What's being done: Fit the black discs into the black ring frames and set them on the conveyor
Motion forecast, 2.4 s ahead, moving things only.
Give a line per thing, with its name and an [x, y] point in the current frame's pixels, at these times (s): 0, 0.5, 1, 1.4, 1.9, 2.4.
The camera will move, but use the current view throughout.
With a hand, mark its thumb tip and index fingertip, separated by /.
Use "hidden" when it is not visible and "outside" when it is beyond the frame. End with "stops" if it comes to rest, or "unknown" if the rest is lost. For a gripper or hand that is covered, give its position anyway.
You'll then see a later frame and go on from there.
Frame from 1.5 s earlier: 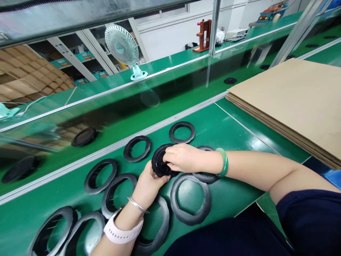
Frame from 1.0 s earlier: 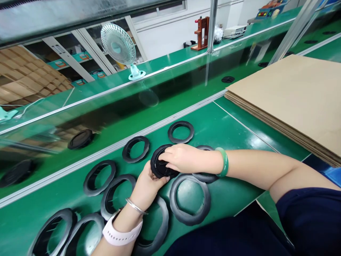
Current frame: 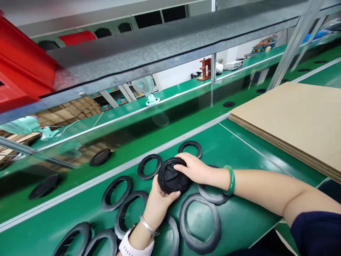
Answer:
black ring frame: [174, 176] [175, 181] [174, 180] [174, 178] [191, 135] [191, 138]
black disc: [174, 176] [175, 182] [175, 182] [174, 178] [191, 135] [191, 138]
black ring frame: [149, 166] [149, 166] [149, 166] [149, 166] [161, 172] [174, 178]
left hand: [180, 191]/[166, 171] [175, 184]/[168, 173] [172, 181]/[167, 174] [168, 180]/[164, 171] [172, 186]/[168, 172] [178, 190]/[180, 188]
right hand: [175, 166]/[174, 159] [175, 171]/[181, 167] [175, 184]/[172, 169] [176, 176]/[175, 164] [193, 132]/[193, 130] [191, 137]/[193, 130]

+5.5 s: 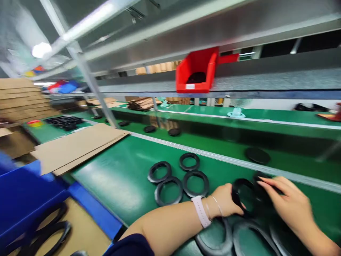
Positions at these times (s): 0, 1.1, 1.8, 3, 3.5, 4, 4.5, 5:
black ring frame: [247, 197] [224, 192] [225, 192] [224, 193] [225, 193] [224, 186] [226, 193] [224, 192]
black disc: [265, 183] [239, 191] [236, 193] [232, 193] [230, 193] [229, 186] [229, 193] [226, 193]
left hand: [245, 216]/[238, 196] [250, 208]/[237, 187] [250, 208]/[238, 188] [249, 209]/[238, 188] [249, 210]/[237, 189] [248, 201]/[234, 180] [254, 204]/[240, 181] [247, 191]/[239, 182]
right hand: [262, 184]/[258, 182] [246, 194]/[246, 195] [244, 195]/[246, 194] [245, 197]/[245, 192] [245, 196]/[243, 188] [255, 183]/[257, 169] [249, 184]/[255, 186] [248, 191]/[250, 181]

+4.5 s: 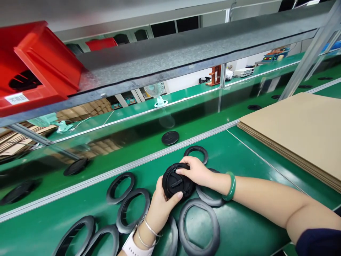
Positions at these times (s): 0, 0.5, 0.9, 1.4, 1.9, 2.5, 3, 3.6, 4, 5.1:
black ring frame: [178, 181] [176, 183] [176, 180] [202, 124] stops
black disc: [178, 182] [176, 183] [176, 181] [202, 124] stops
black ring frame: [159, 240] [159, 240] [159, 240] [159, 240] [159, 240] [159, 240] [159, 240] [159, 240] [159, 240] [144, 209]
black ring frame: [196, 156] [196, 156] [196, 156] [196, 156] [188, 161] [189, 166] [190, 167] [186, 160] stops
left hand: [181, 191]/[170, 175] [174, 183]/[170, 175] [172, 181]/[165, 173] [186, 194]/[184, 178] [183, 184]/[181, 170] [188, 182]/[191, 172] [193, 186]/[191, 177] [189, 183]/[186, 167] [191, 184]/[179, 189] [156, 162]/[160, 178]
right hand: [177, 171]/[181, 169] [176, 181]/[174, 169] [177, 177]/[175, 165] [201, 134]/[200, 131] [186, 153]/[185, 149] [203, 138]/[203, 131] [199, 144]/[198, 140] stops

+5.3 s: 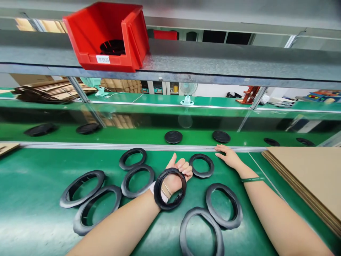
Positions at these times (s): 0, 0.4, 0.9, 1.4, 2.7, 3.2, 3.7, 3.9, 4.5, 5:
black ring frame: [170, 189] [181, 199] [201, 181] [206, 177] [204, 176] stops
left hand: [178, 153]/[178, 168] [198, 167]/[196, 182] [197, 167]/[200, 172] [201, 181]/[201, 174] [199, 186]/[198, 179] [201, 187]/[198, 180] [201, 186]/[198, 175] [200, 185]/[199, 173] [201, 186]/[197, 181] [201, 188]/[197, 181]

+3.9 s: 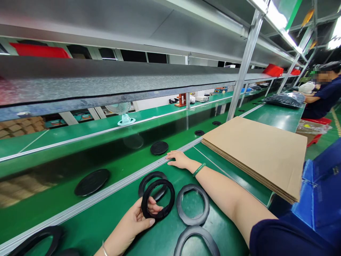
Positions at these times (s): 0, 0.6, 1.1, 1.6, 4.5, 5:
left hand: [154, 219]/[154, 202] [155, 220]/[153, 214] stops
right hand: [168, 164]/[166, 159] [168, 164]/[166, 160] [168, 164]/[166, 159] [172, 156]/[170, 151] unknown

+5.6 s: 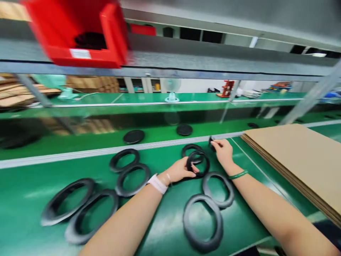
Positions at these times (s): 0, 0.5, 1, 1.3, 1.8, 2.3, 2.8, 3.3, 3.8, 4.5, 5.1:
black disc: [212, 144] [201, 154] [197, 159] [197, 159] [197, 160] [198, 160] [198, 162] stops
left hand: [198, 178]/[194, 167] [199, 171]/[193, 159] [199, 169]/[192, 158] [200, 170]/[192, 158] [200, 171]/[192, 159] [201, 171]/[193, 159] [201, 172]/[194, 160] [202, 173]/[194, 161] [201, 172]/[193, 161] [200, 171]/[193, 157] [197, 164]/[193, 157]
right hand: [214, 139]/[214, 142] [204, 155]/[200, 154] [197, 160]/[196, 160] [197, 161]/[198, 162] [197, 163]/[199, 163] [198, 162]/[201, 165] [198, 165]/[198, 164] [198, 165]/[199, 164] [198, 164]/[195, 159] [199, 155]/[203, 154] [197, 166]/[197, 155]

